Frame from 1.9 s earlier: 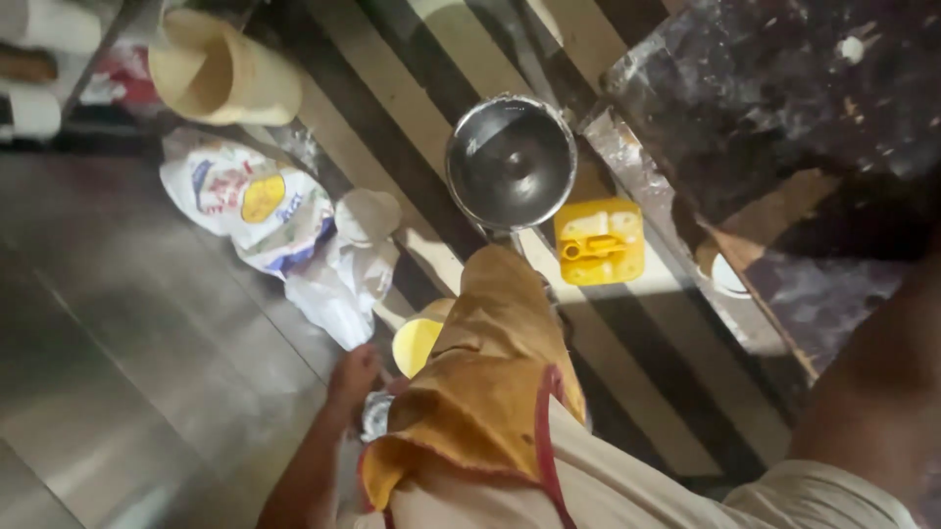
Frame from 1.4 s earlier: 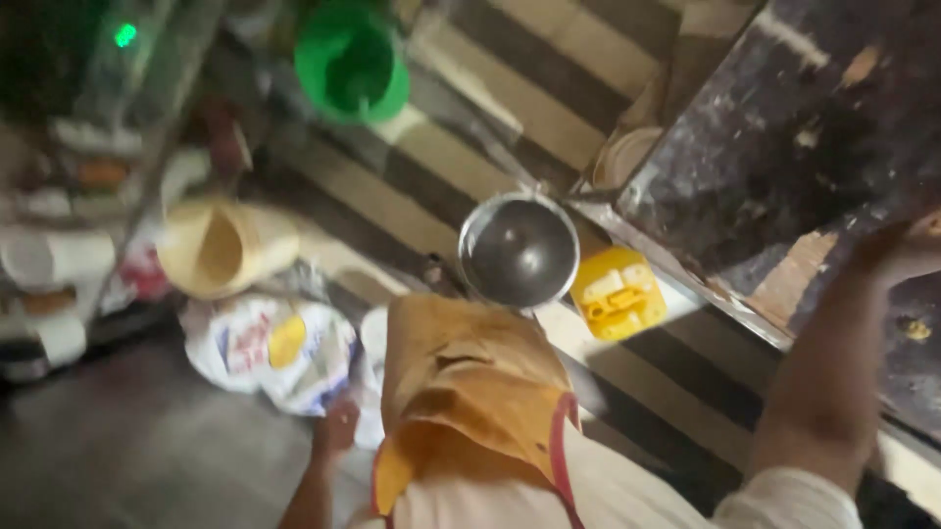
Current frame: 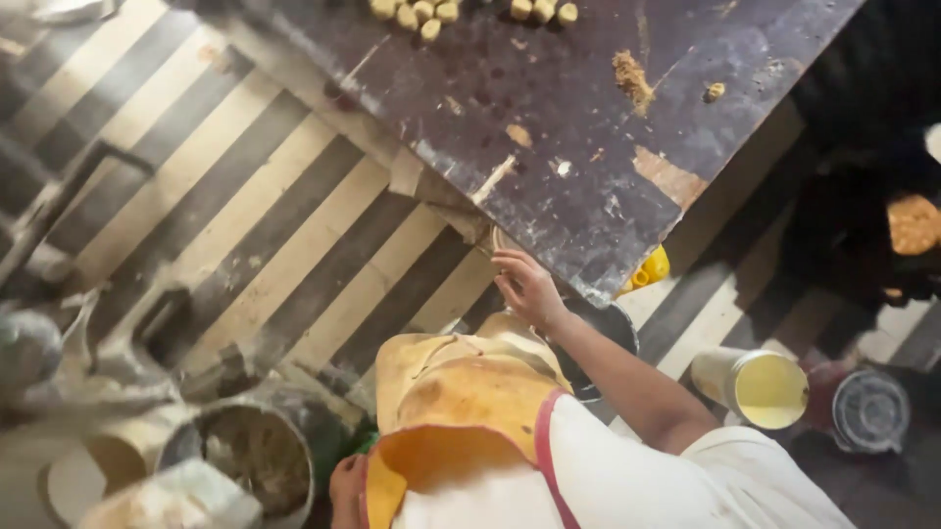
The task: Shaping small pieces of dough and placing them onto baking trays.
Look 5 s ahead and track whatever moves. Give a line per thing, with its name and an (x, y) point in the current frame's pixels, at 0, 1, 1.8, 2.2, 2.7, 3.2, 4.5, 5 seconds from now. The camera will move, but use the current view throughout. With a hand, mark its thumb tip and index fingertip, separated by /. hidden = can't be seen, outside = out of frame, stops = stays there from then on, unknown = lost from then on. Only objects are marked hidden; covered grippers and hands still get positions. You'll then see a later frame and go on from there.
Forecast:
small ragged dough scrap: (715, 91) (706, 96) (665, 140) stops
pile of golden crumbs: (632, 81) (632, 81) (632, 81) (632, 81) (624, 55) (639, 53) (561, 91) (565, 111)
left hand: (361, 442)/(368, 444) (489, 96)/(488, 88) (481, 105)/(482, 95) (483, 101)/(483, 93) (484, 103)/(484, 95) (486, 102)/(484, 96) (528, 21)/outside (526, 12)/outside
right hand: (499, 278)/(496, 262) (700, 91)/(729, 75) (717, 67)/(773, 63) (732, 33)/(784, 18) (622, 49)/(645, 6) outside (551, 80)/(589, 54) (569, 30)/(581, 1)

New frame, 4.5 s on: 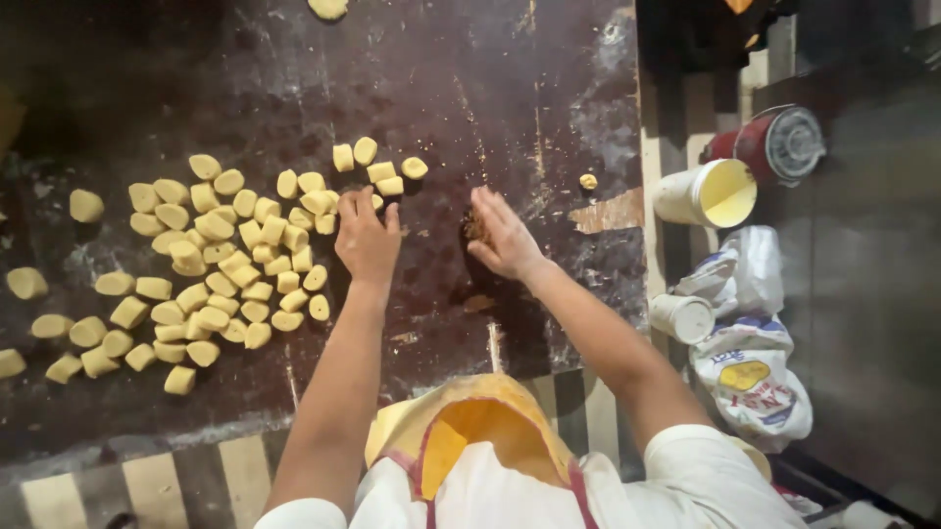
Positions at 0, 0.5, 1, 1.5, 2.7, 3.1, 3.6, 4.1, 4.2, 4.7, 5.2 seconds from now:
small yellow dough piece: (373, 201) (381, 208) (381, 205) (473, 206) (409, 279) (405, 282) (479, 131) hidden hidden hidden hidden
small yellow dough piece: (415, 168) (415, 168) (412, 169) (583, 285) (573, 322) (565, 334) (538, 320) (475, 240) (470, 227) (431, 276) (424, 270)
left hand: (394, 207)/(369, 189) (387, 206)/(376, 188) (386, 208)/(377, 189) (480, 215)/(473, 195) (412, 234)/(385, 205) (413, 282)/(395, 265) (475, 216)/(467, 194) (486, 242)/(483, 229) (474, 229)/(472, 214) (431, 253)/(414, 227) (429, 217)/(397, 188)
right hand: (467, 240)/(477, 189) (430, 170)/(414, 135) (418, 175)/(412, 149) (579, 290)/(578, 271) (579, 323)/(572, 309) (574, 328)/(566, 316) (544, 315)/(536, 303) (547, 309)/(553, 286) (548, 315)/(554, 292) (541, 322)/(546, 297) (543, 324)/(548, 297)

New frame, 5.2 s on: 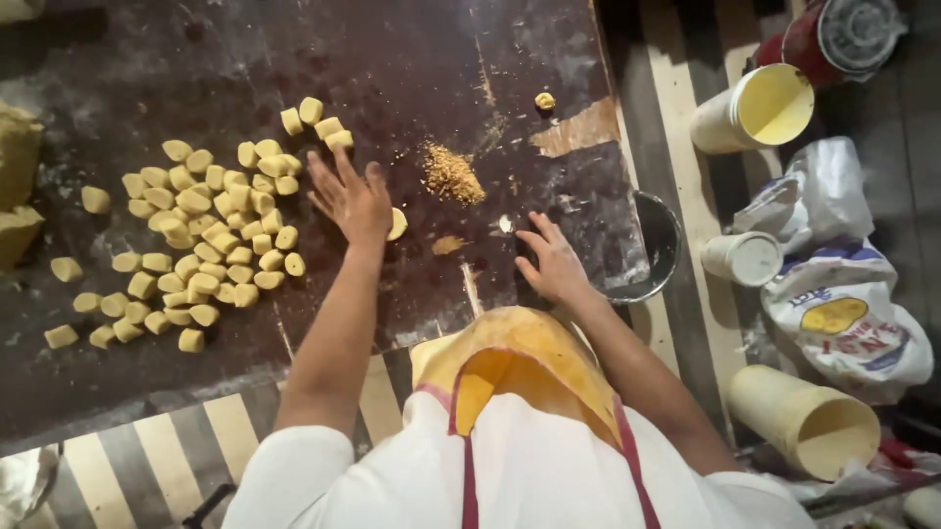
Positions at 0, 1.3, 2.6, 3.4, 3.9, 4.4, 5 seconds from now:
small yellow dough piece: (338, 141) (348, 142) (412, 249) (408, 241) (446, 208) hidden hidden
small yellow dough piece: (328, 128) (343, 133) (376, 196) (376, 196) (376, 196) (384, 201) (436, 164)
left hand: (386, 169)/(347, 146) (354, 149)/(339, 131) (408, 211)/(381, 190) (386, 212)/(359, 196) (432, 195)/(430, 167) (391, 204)/(374, 189) (437, 168)/(425, 148)
right hand: (521, 261)/(522, 233) (517, 279)/(517, 237) stops

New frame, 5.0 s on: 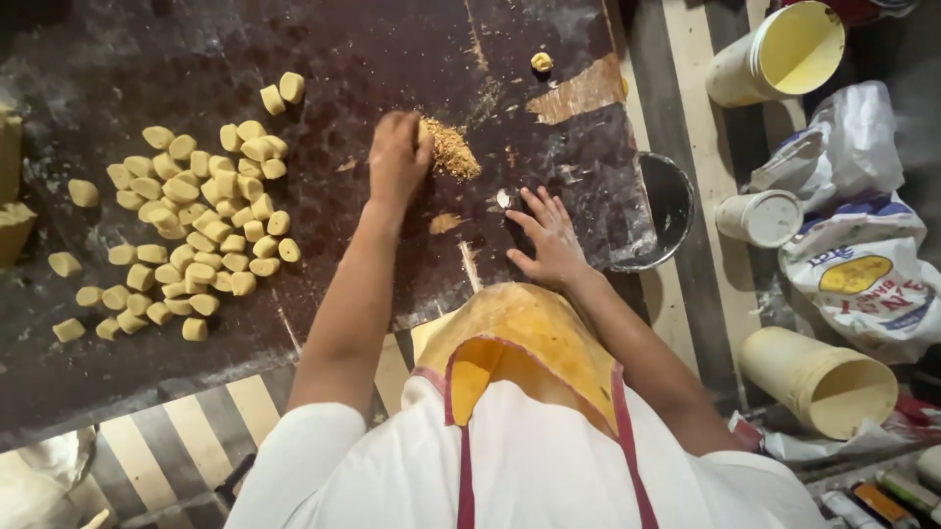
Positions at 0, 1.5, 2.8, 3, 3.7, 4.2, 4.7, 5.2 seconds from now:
small yellow dough piece: (422, 132) (387, 202) hidden hidden hidden hidden hidden hidden
small yellow dough piece: (272, 98) (272, 98) (376, 156) (396, 133) (394, 211) (385, 201) (390, 199) outside
left hand: (424, 136)/(410, 115) (384, 194)/(369, 186) (387, 154)/(369, 129) (400, 133)/(391, 113) (391, 193)/(368, 172) (376, 152)/(346, 131) (391, 199)/(371, 187) (349, 80)/(327, 50)
right hand: (511, 252)/(510, 212) (511, 257)/(508, 212) (510, 260)/(507, 214) (511, 260)/(508, 214) (512, 262)/(508, 212) (534, 247)/(529, 214) (559, 225)/(554, 215) (558, 226)/(552, 216)

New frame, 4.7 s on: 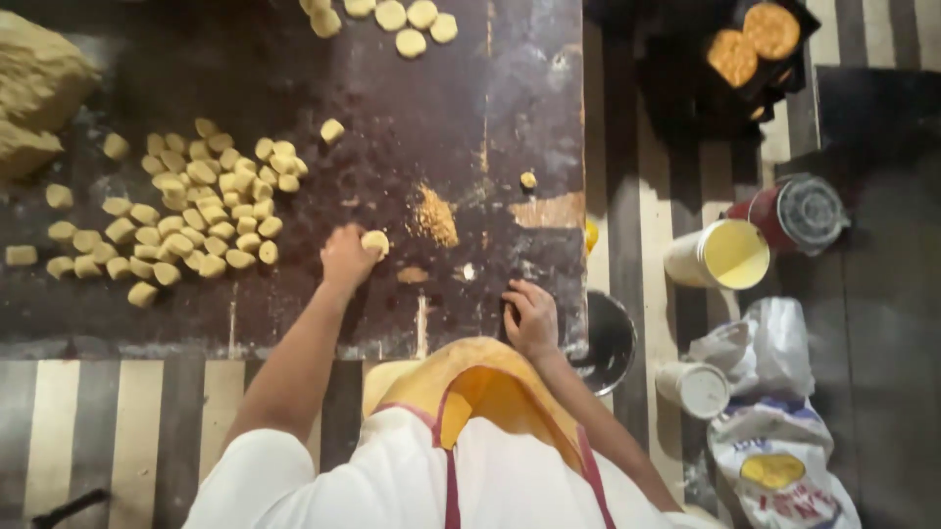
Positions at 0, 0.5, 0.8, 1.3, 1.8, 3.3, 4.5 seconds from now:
small yellow dough piece: (375, 244) (410, 82) hidden hidden hidden hidden hidden
small yellow dough piece: (332, 131) (332, 131) (326, 138) (373, 217) (391, 247) (404, 226) hidden
left hand: (375, 245)/(363, 230) (379, 143)/(370, 119) (345, 165)/(350, 141) (383, 227)/(376, 204) (396, 252)/(388, 233) (398, 214)/(402, 197) (326, 200)/(314, 170)

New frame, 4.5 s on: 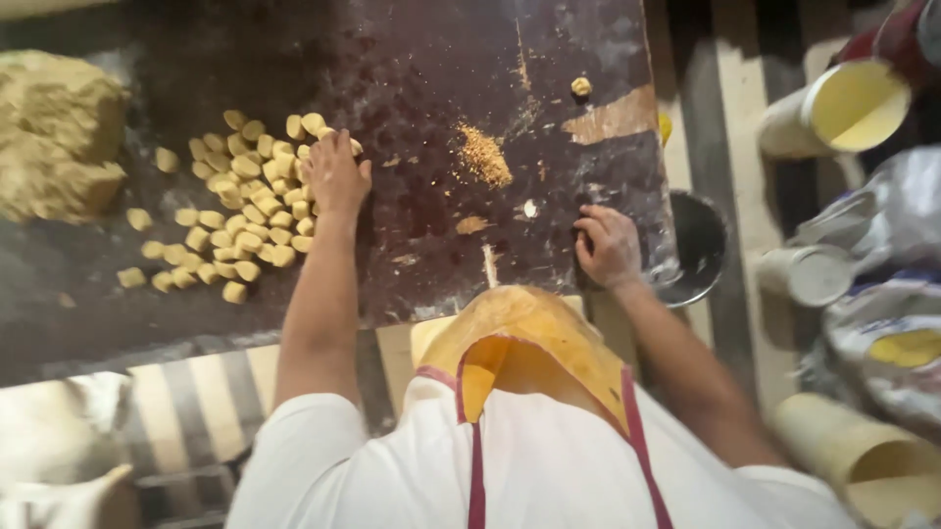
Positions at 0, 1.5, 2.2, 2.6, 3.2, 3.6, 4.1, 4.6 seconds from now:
small yellow dough piece: (329, 140) (416, 219) (421, 221) (417, 214) hidden hidden hidden hidden
small yellow dough piece: (353, 147) (353, 147) (353, 147) (353, 147) (353, 147) (322, 142) (398, 188) (464, 147)
left hand: (369, 164)/(349, 135) (419, 210)/(405, 198) (419, 166)/(387, 143) (412, 204)/(397, 191) (396, 92)/(389, 76) (357, 162)/(335, 134) (407, 186)/(403, 169) (478, 166)/(477, 144)

